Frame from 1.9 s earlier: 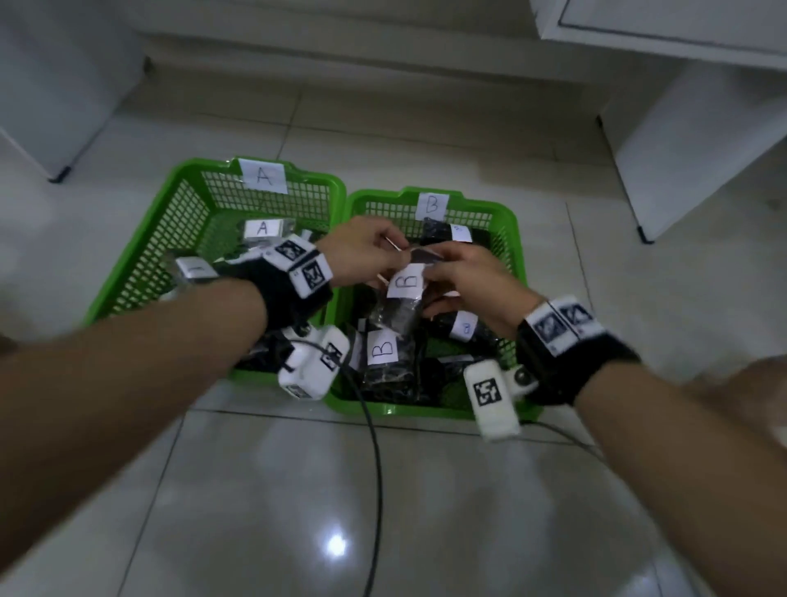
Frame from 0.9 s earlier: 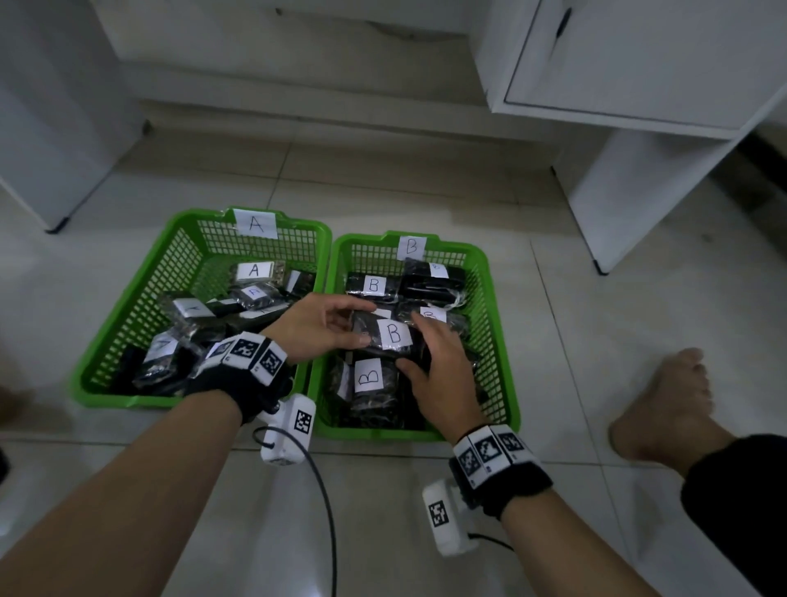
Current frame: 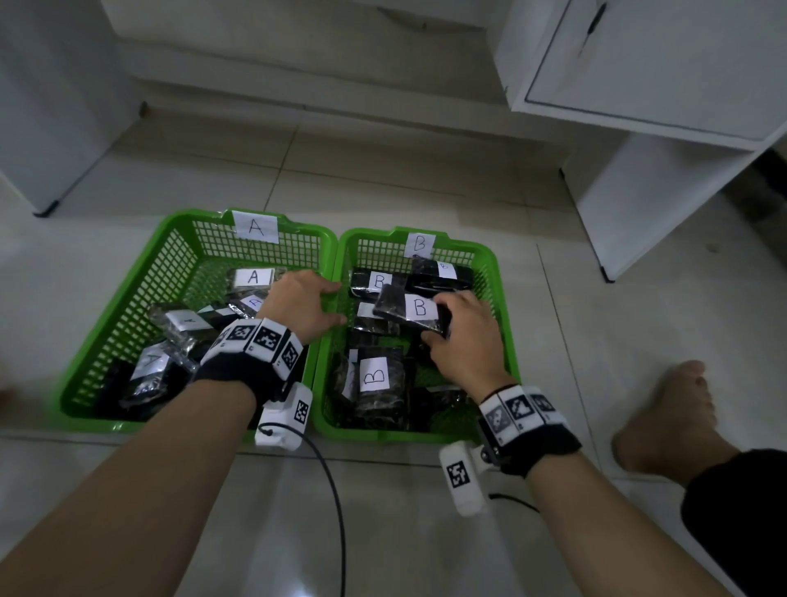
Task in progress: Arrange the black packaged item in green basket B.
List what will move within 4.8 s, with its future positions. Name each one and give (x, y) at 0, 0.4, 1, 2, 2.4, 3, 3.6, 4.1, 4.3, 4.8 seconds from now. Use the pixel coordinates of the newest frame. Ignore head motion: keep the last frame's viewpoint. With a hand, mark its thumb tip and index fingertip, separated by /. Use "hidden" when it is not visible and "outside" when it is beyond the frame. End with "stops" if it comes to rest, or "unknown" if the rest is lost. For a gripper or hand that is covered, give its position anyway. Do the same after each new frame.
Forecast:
black packet with tilted B label: (412, 309) (402, 307) (377, 304) (382, 282) (376, 298) (371, 298) (373, 297) (372, 296) (372, 297) (355, 280)
rounded black packet with blue B label: (446, 354) (446, 354) (446, 354) (446, 354) (446, 354) (439, 346) (473, 277) (430, 346) (430, 345) (436, 347)
left hand: (350, 319)/(342, 283) (345, 323)/(346, 282) (345, 327)/(341, 287) (377, 283)/(376, 262) (365, 301)/(370, 279) (365, 296)/(366, 277) (362, 298)/(368, 278) (362, 294)/(366, 277) (362, 296)/(366, 278) (343, 285)/(343, 269)
right hand: (420, 336)/(430, 304) (417, 322)/(419, 295) (400, 319)/(398, 310) (457, 368)/(447, 339) (463, 370)/(446, 333) (455, 361)/(455, 334) (469, 277)/(465, 266) (446, 354)/(425, 332) (445, 352)/(432, 330) (396, 384)/(409, 356)

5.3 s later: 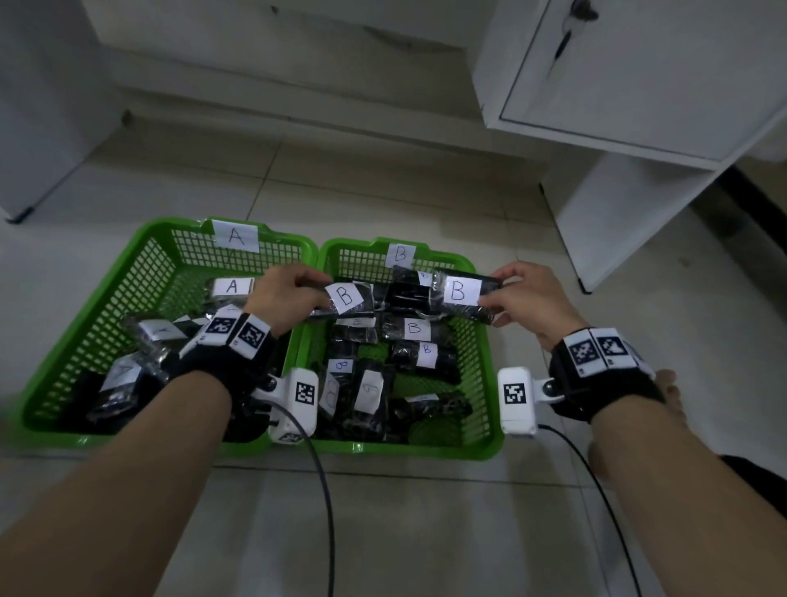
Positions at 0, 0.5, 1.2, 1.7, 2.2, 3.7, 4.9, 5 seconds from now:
black packet with tilted B label: (343, 298) (330, 281) (314, 269) (317, 269) (317, 269) (408, 318) hidden hidden
black packet with large B label: (465, 294) (443, 288) (359, 278) (386, 244) (358, 280) stops
black packet with faint B label: (368, 400) (368, 400) (368, 400) (368, 400) (368, 400) (368, 400) (372, 293) (368, 291)
left hand: (330, 303)/(333, 283) (301, 292)/(313, 275) (296, 289)/(307, 276) (294, 290)/(304, 277) (294, 290)/(305, 277) (376, 359)/(377, 346) (341, 272)/(322, 293) (327, 283)/(318, 283)
right hand: (479, 307)/(486, 289) (461, 300)/(462, 275) (370, 294)/(370, 262) (387, 278)/(392, 243) (362, 299)/(367, 269) (411, 337)/(409, 317) (377, 327)/(378, 299) (379, 325)/(379, 294)

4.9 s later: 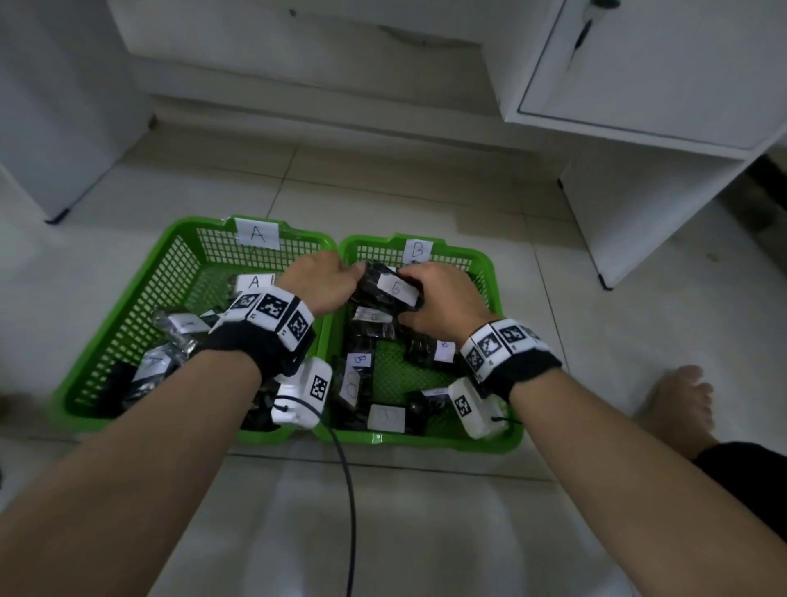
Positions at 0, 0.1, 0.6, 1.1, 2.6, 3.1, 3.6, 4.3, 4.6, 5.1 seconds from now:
black packet with faint B label: (390, 288) (386, 286) (373, 312) (380, 310) stops
small packet with red B label: (348, 389) (348, 389) (348, 389) (354, 388) (351, 305) (344, 304) (345, 304) (341, 299) stops
small black packet with blue B label: (430, 402) (430, 402) (430, 402) (431, 413) (440, 342) (434, 312) (446, 297) stops
left hand: (360, 267)/(341, 288) (346, 278)/(337, 278) (344, 326)/(346, 296) (354, 404)/(367, 362) (354, 304)/(349, 294) (334, 305)/(340, 300) (336, 308)/(344, 301) (329, 309)/(335, 297) stops
right hand: (395, 321)/(396, 294) (396, 320)/(397, 289) (393, 339)/(396, 310) (458, 430)/(438, 384) (445, 364)/(441, 336) (431, 336)/(440, 301) (455, 316)/(458, 296) (402, 342)/(394, 329) (367, 386)/(352, 356) (359, 364)/(363, 370)

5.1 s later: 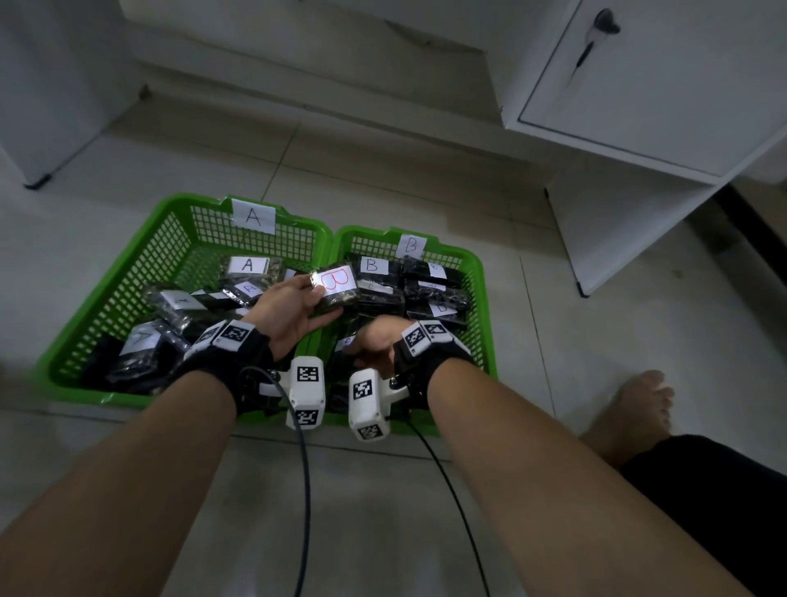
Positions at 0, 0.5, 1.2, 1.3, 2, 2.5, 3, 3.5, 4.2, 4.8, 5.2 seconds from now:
small packet with red B label: (334, 284) (336, 285) (336, 286) (335, 286) (345, 275) (335, 269) (321, 271) (330, 262) (380, 277) (410, 293) (461, 312)
slim black packet with blue B label: (349, 343) (372, 347) (373, 340) (374, 342) (453, 260) (366, 329) (372, 255) (370, 261) hidden hidden (382, 261)
left hand: (322, 294)/(331, 284) (323, 294)/(330, 284) (324, 295)/(332, 286) (324, 295)/(332, 286) (331, 279)/(336, 266) (319, 269)/(327, 248) (305, 271)/(312, 251) (315, 262)/(320, 242) (370, 263)/(382, 248) (399, 293)/(396, 283) (360, 402)/(349, 381)
right hand: (350, 352)/(354, 357) (383, 341)/(383, 346) (396, 332)/(390, 346) (400, 334)/(396, 349) (440, 284)/(459, 263) (370, 349)/(376, 313) (373, 276)/(384, 254) (377, 280)/(387, 250) (435, 297)/(434, 275) (395, 312)/(410, 276) (449, 327)/(450, 297)

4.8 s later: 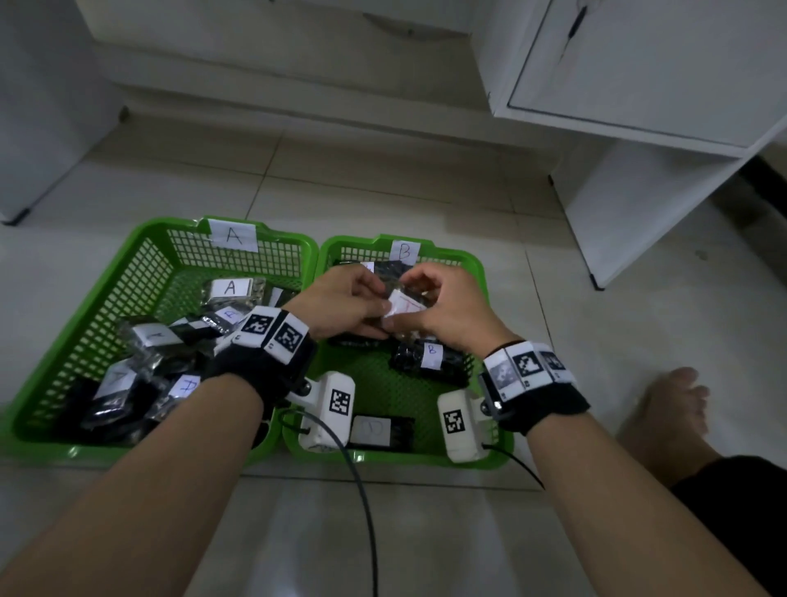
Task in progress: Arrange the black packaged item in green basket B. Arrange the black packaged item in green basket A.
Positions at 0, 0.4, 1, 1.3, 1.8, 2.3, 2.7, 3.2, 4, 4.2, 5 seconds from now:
small packet with red B label: (401, 308) (459, 322) (472, 311) (476, 311) (481, 308) (491, 311) (471, 296) (407, 279) (338, 299) hidden hidden
flat black packet with white label: (375, 431) (368, 430) (372, 354) (369, 287) (385, 297) (446, 293) hidden hidden (447, 292) stops
left hand: (388, 308)/(385, 297) (356, 429)/(344, 405) (364, 329)/(366, 331) (369, 316)/(339, 288) (379, 312)/(362, 287) (446, 316)/(437, 283) (416, 282)/(418, 275) (393, 272)/(388, 265) (289, 276)/(299, 275) (227, 273)/(238, 273) (224, 295)/(232, 271)
right hand: (385, 330)/(400, 289) (447, 342)/(447, 307) (474, 321)/(471, 294) (481, 318)/(475, 295) (487, 317)/(479, 294) (498, 316)/(490, 297) (471, 314)/(476, 279) (383, 308)/(405, 270) (325, 315)/(337, 288) (276, 314)/(279, 302) (259, 291)/(260, 282)

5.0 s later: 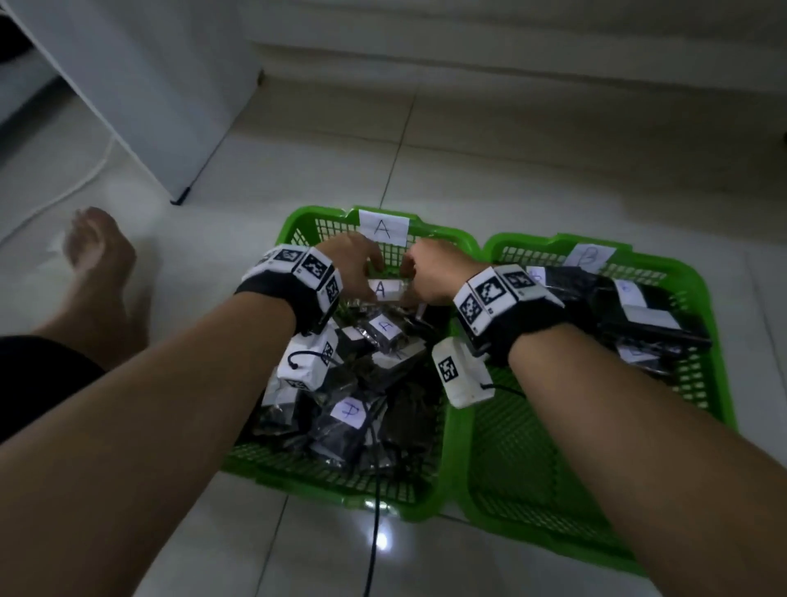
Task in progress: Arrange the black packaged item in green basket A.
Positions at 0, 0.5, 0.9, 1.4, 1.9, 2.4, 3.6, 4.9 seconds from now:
brownish packet with bold A label: (386, 291) (379, 294) (325, 260) (333, 230) (348, 259) (353, 270) (335, 267) (335, 267)
long dark packet with A label: (315, 352) (315, 352) (315, 352) (315, 352) (315, 352) (315, 352) (314, 294) (442, 270)
small black packet with blue A label: (385, 330) (385, 330) (385, 330) (385, 330) (385, 330) (385, 330) (363, 334) (365, 325)
left hand: (373, 300)/(378, 269) (368, 295)/(372, 275) (307, 252)/(309, 237) (300, 214)/(310, 213) (327, 242)/(333, 244) (318, 272)/(336, 262) (305, 291)/(307, 278) (319, 295)/(321, 282)
right hand: (407, 295)/(408, 283) (409, 296)/(409, 278) (415, 276)/(409, 248) (418, 282)/(406, 257) (402, 297)/(414, 264) (413, 293)/(410, 275) (350, 354)/(363, 324) (428, 262)/(430, 283)

